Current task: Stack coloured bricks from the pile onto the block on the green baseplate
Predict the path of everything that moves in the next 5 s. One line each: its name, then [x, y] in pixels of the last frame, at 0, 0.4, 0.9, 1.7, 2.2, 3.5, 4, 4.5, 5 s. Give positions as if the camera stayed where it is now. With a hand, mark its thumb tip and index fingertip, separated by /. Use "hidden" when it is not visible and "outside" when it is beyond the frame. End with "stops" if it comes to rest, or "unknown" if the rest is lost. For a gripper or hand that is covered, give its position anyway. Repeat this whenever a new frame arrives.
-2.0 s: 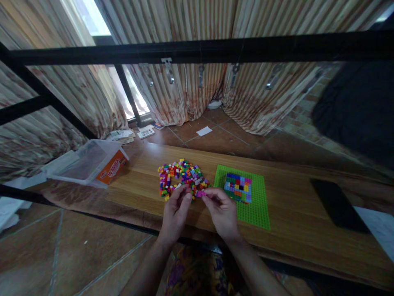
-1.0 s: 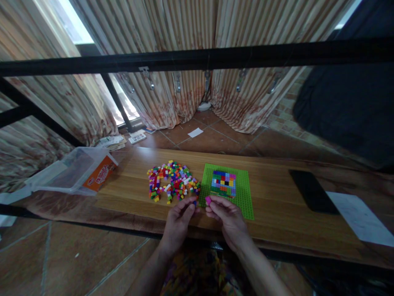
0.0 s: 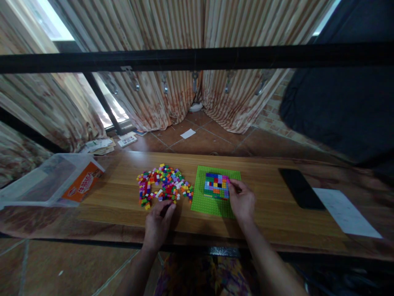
dark blue brick: hidden hidden hidden [179, 208] [185, 216] [216, 198] [224, 182] hidden hidden
left hand: [174, 206]/[173, 203] [174, 207]/[173, 204] [175, 207]/[173, 205] [182, 213]/[182, 204] [186, 219]/[189, 213] [216, 206]/[218, 192] [208, 198]/[207, 186] [210, 199]/[209, 187] [210, 199]/[211, 187]
right hand: [230, 183]/[228, 181] [229, 184]/[228, 182] [227, 184]/[225, 182] [216, 202]/[212, 200] [188, 215]/[186, 215] [219, 194]/[216, 195] [225, 181]/[223, 185] [224, 182]/[224, 187] [224, 182]/[228, 181]

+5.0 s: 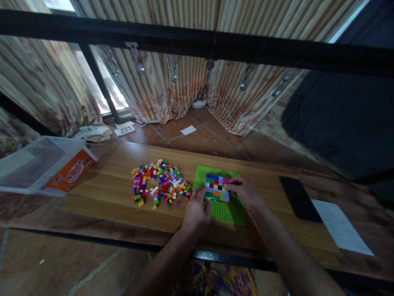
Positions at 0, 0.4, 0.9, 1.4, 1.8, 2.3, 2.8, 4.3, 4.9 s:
left hand: [208, 202]/[210, 189] [212, 204]/[211, 190] [196, 212]/[196, 200] [121, 190]/[115, 181] [123, 186]/[124, 179] stops
right hand: [224, 184]/[229, 184] [226, 183]/[230, 184] [246, 206]/[244, 205] [198, 216]/[193, 214] [187, 201]/[183, 198] [184, 191]/[179, 187] [180, 195]/[172, 188] [179, 187]/[174, 188] [183, 194]/[180, 192]

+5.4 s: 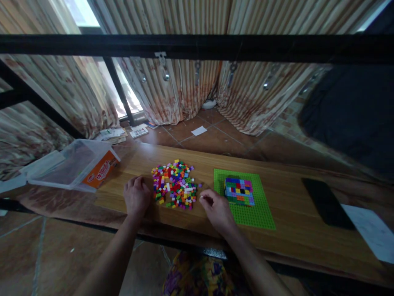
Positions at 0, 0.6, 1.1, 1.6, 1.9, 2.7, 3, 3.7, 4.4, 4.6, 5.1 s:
small white brick: [201, 196] [253, 193] [247, 187] [248, 188] [249, 191] [249, 191] [249, 191] [249, 191] [249, 191] [249, 191] hidden
small pale brick: hidden hidden hidden hidden hidden hidden hidden hidden hidden [191, 200] [228, 200]
right hand: [202, 198]/[199, 199] [254, 195]/[252, 194] [250, 190]/[246, 191] [252, 191]/[250, 189] [257, 187]/[255, 186] [247, 187]/[248, 185] [264, 188]/[260, 191] [197, 201]/[192, 203] [193, 203]/[189, 204] [192, 202]/[189, 205] [232, 201]/[227, 200]

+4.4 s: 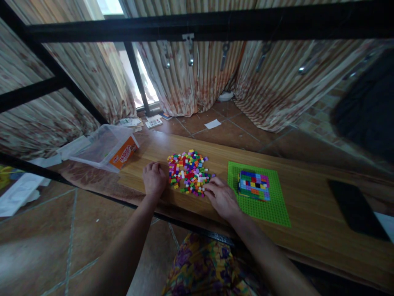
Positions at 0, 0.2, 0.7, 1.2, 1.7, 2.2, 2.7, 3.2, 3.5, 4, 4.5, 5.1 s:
small pale brick: hidden [204, 187] [242, 191] [263, 184] [263, 182] [265, 182] stops
small pink brick: hidden hidden hidden hidden hidden hidden hidden hidden hidden [203, 196] [201, 195] [264, 194]
right hand: [206, 191]/[202, 191] [204, 190]/[202, 192] [247, 192]/[241, 191] [267, 185]/[263, 186] [266, 183]/[265, 183] [265, 181]/[265, 183] [277, 199]/[272, 200] [219, 193]/[214, 191] [215, 188]/[211, 186] [218, 191]/[214, 192] [202, 197]/[202, 198] [264, 198]/[261, 196]

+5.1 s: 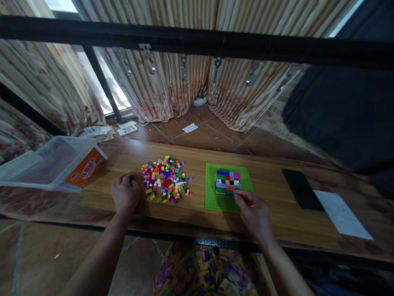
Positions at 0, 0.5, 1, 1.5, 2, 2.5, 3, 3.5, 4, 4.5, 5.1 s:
small pink brick: [235, 192] [241, 183] [239, 183] [239, 183] hidden hidden hidden hidden hidden hidden hidden
orange brick: hidden hidden hidden hidden hidden hidden hidden hidden [181, 190] [191, 193] [195, 208]
left hand: [133, 181]/[134, 176] [134, 181]/[134, 176] [134, 181]/[134, 176] [134, 180]/[135, 175] [133, 181]/[134, 175] [133, 181]/[134, 176] [133, 182]/[134, 176] [133, 182]/[134, 176] [133, 182]/[135, 176] [129, 180]/[129, 175] [195, 210]/[195, 213]
right hand: [235, 195]/[234, 194] [240, 182]/[240, 185] [237, 182]/[240, 185] [245, 181]/[245, 187] [241, 189]/[236, 193] [200, 202]/[196, 201] [191, 197]/[187, 197] [180, 193]/[175, 193] [183, 191]/[181, 191] [195, 195]/[192, 195] [200, 211]/[194, 213]

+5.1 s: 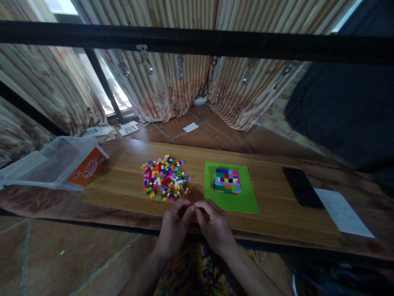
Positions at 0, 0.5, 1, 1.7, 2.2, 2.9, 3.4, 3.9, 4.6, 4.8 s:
orange brick: [193, 206] [238, 185] [235, 180] hidden hidden hidden hidden hidden hidden hidden
small orange brick: hidden hidden hidden hidden hidden hidden [184, 194] [227, 187] [236, 180] [235, 181]
left hand: [193, 207]/[193, 210] [180, 199]/[182, 196] [178, 199]/[178, 194] [177, 203]/[181, 198] [158, 196]/[162, 192] [167, 199]/[168, 196] [167, 198]/[169, 194] [153, 195]/[153, 190] [128, 184]/[129, 184] [128, 184]/[128, 182]
right hand: [198, 209]/[192, 210] [242, 187]/[239, 186] [239, 181]/[236, 180] [190, 195]/[185, 196] [179, 193]/[176, 195] [186, 193]/[182, 196] [183, 195]/[181, 196] [231, 191]/[225, 188] [238, 182]/[233, 184] [238, 182]/[232, 185]

